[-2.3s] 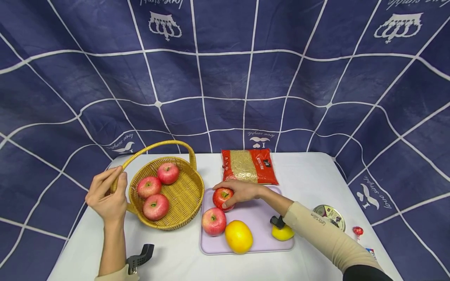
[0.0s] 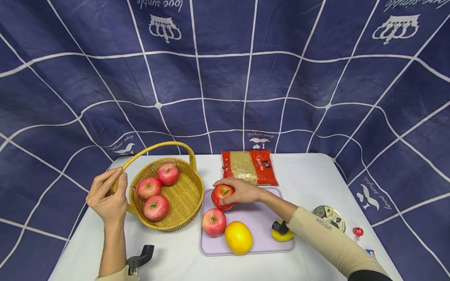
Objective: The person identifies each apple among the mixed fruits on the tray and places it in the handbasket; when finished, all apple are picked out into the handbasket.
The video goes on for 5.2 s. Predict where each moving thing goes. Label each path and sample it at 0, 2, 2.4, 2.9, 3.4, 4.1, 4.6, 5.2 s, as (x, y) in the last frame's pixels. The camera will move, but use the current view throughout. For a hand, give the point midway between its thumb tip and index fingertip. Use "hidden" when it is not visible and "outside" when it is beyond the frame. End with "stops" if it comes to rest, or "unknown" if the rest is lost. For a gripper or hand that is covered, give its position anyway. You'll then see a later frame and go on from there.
dark red apple: (224, 197) (211, 195) (207, 194) (199, 190) (191, 187) (184, 186) (183, 188) (181, 191)
right hand: (214, 197) (201, 194) (196, 194) (188, 189) (180, 188) (172, 187) (170, 189) (170, 194)

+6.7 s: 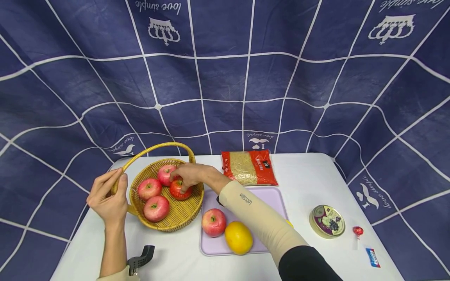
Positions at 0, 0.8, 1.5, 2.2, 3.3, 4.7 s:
right hand: (172, 190) (172, 191) (173, 190) (181, 193) (207, 225) (206, 233)

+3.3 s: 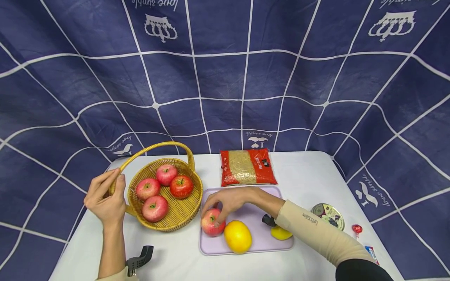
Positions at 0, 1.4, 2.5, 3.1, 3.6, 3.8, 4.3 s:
pink-red apple: (213, 222) (212, 224) (212, 225) (211, 223) (209, 221) (208, 219) (202, 216)
right hand: (206, 225) (205, 233) (204, 234) (203, 233) (201, 231) (200, 229) (192, 223)

